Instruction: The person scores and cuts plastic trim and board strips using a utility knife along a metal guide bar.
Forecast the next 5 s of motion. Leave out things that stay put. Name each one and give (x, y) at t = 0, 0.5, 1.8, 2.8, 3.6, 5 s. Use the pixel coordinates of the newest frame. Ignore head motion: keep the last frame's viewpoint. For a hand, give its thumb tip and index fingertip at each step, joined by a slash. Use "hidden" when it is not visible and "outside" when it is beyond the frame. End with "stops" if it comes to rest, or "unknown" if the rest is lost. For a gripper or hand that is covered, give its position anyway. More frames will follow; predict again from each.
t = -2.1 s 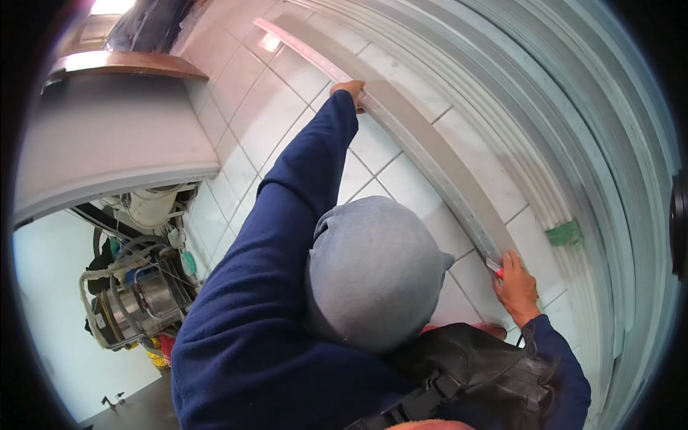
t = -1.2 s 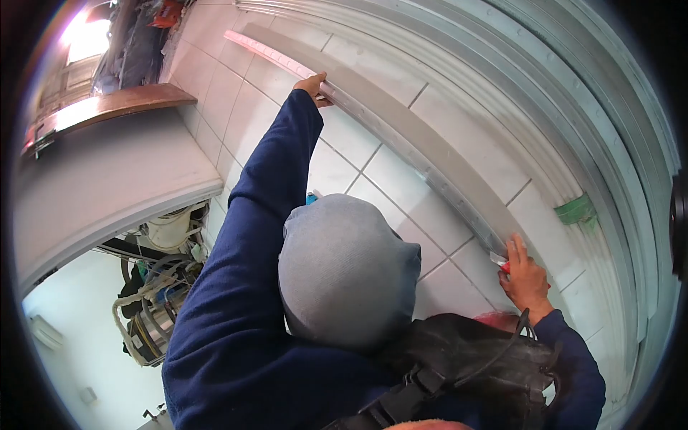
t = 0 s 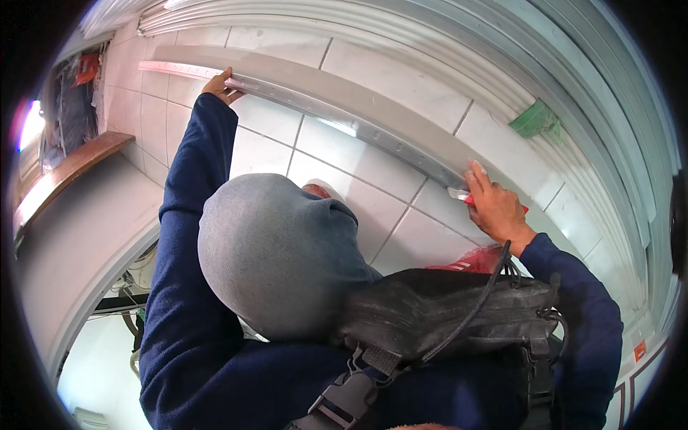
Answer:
red utility knife: (473, 200) (471, 203) (485, 209) (464, 199) (462, 201) (465, 205)
long metal guide bar: (335, 117) (335, 120) (357, 135) (290, 101) (294, 105) (322, 119)
left hand: (231, 66)/(233, 72) (230, 66)/(233, 73) (270, 35)/(258, 46) (229, 72)/(221, 89) (233, 72)/(226, 89) (228, 67)/(221, 86)

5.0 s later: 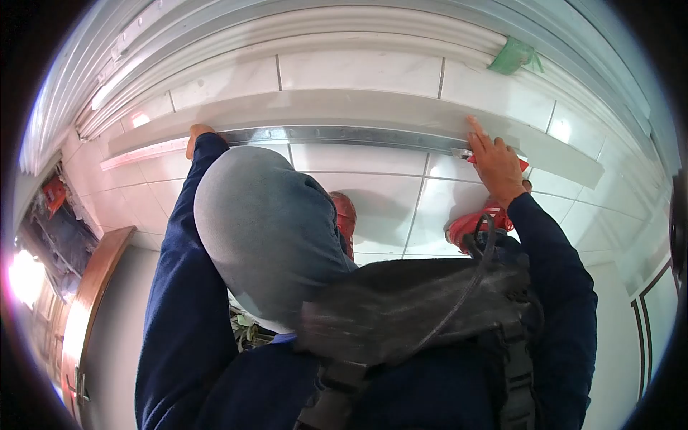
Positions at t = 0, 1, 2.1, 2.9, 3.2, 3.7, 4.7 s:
red utility knife: (476, 159) (564, 149) (219, 87) (108, 155) (107, 155) (105, 162) (124, 153)
long metal guide bar: (306, 134) (333, 127) (209, 135) (159, 152) (152, 157) (146, 161) (150, 157)
left hand: (187, 126)/(190, 146) (202, 120)/(203, 135) (131, 159)/(143, 161) (131, 158)/(136, 163) (132, 158)/(135, 163) (129, 160)/(130, 167) (129, 159)/(130, 166)
right hand: (481, 153)/(475, 137) (567, 162)/(571, 147) (224, 99)/(218, 81) (111, 157)/(110, 150) (111, 156)/(112, 146) (112, 156)/(115, 150) (127, 153)/(129, 141)

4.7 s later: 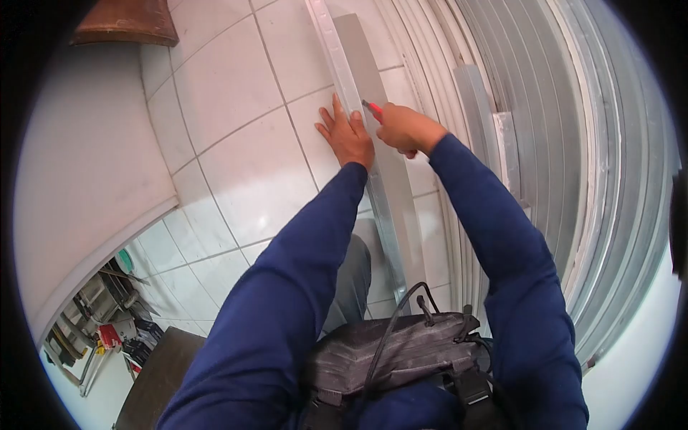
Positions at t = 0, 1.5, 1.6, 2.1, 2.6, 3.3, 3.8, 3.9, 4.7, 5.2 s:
red utility knife: (374, 111) (388, 163) (393, 185) (412, 277) (419, 337) (430, 287) (455, 218) (449, 171) (336, 22) (368, 103)
long metal guide bar: (375, 185) (376, 197) (379, 202) (377, 221) (349, 204) (345, 205) (377, 198) (379, 188) stops
left hand: (357, 113)/(334, 98) (360, 114)/(339, 101) (359, 116)/(338, 102) (360, 106)/(341, 96) (329, 97)/(325, 90) (398, 109)/(389, 99) (358, 115)/(335, 103) (360, 106)/(337, 95) (357, 114)/(336, 100) (358, 115)/(337, 101)
right hand: (382, 136)/(394, 132) (398, 191)/(399, 180) (402, 212)/(403, 202) (418, 297)/(420, 289) (422, 347)/(422, 345) (420, 302)/(428, 291) (449, 233)/(457, 217) (446, 192)/(452, 178) (342, 42)/(349, 51) (375, 128)/(382, 125)

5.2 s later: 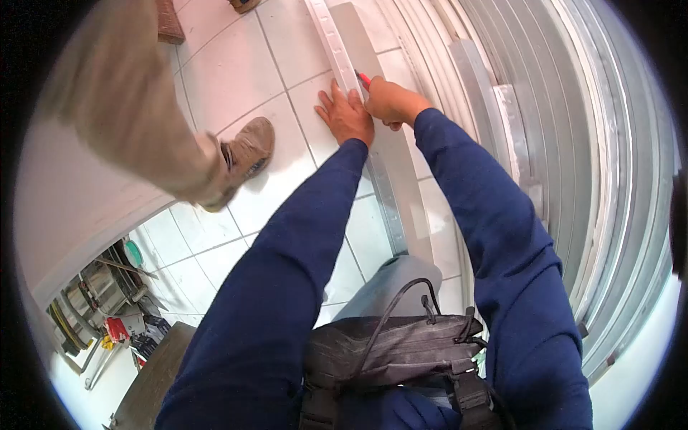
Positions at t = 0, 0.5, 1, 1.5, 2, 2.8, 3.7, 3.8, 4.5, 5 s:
red utility knife: (364, 81) (397, 184) (429, 321) (445, 351) (477, 413) (438, 399) (444, 377) (441, 382) stops
long metal guide bar: (377, 172) (379, 189) (369, 193) (367, 199) (364, 204) (378, 265) (403, 301) (407, 301) (419, 327) (423, 323)
gray plastic strip: (406, 196) (406, 196) (406, 196) (406, 196) (406, 196) (407, 291) (420, 256) (422, 250) (418, 265) (418, 265)
left hand: (355, 94)/(335, 82) (352, 90)/(336, 83) (335, 73)/(323, 63) (345, 79)/(333, 74) (344, 51)/(333, 47) (397, 206)/(385, 185) (408, 274)/(399, 268) (410, 274)/(401, 267) (420, 295)/(407, 283) (419, 259)/(413, 249)
right hand: (372, 104)/(380, 103) (403, 210)/(410, 201) (429, 339)/(434, 332) (444, 360)/(450, 355) (471, 417)/(474, 413) (435, 395)/(433, 396) (438, 376)/(439, 372) (442, 381)/(443, 377) (438, 385)/(436, 380) (439, 385)/(434, 381)

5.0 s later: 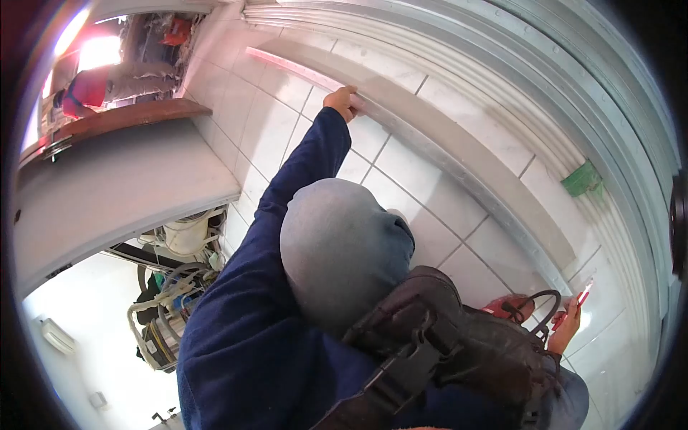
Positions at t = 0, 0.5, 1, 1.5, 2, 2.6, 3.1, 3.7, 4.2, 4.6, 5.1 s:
long metal guide bar: (427, 147) (449, 162) (488, 201) (483, 196) (467, 179) (445, 161) stops
left hand: (354, 86)/(353, 89) (363, 112)/(363, 96) (352, 87)/(353, 92) (354, 88)/(354, 92) (359, 89)/(356, 93) (356, 86)/(355, 91) (355, 87)/(355, 92) (355, 88)/(355, 93) (355, 88)/(356, 93) (354, 88)/(356, 93) (345, 91)/(351, 97)

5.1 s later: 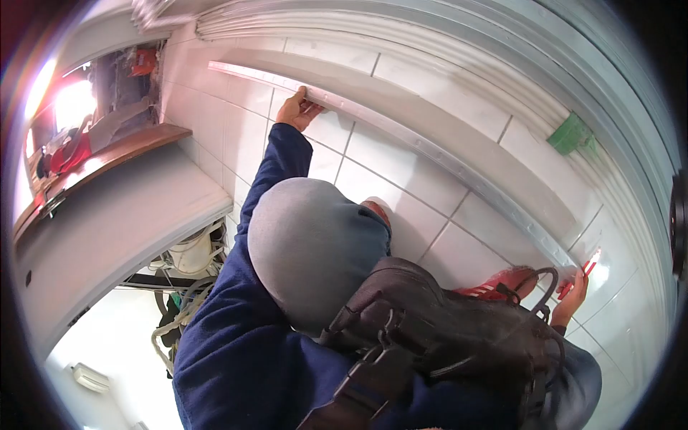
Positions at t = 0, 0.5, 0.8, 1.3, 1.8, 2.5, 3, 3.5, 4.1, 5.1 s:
right hand: (582, 272)/(576, 270) (583, 271)/(576, 269) (583, 271)/(577, 269) (583, 271)/(577, 269) (583, 270)/(579, 268) (585, 270)/(581, 268) (584, 270)/(581, 269) (582, 268)/(581, 263) (583, 269)/(587, 260) (583, 270)/(578, 267)

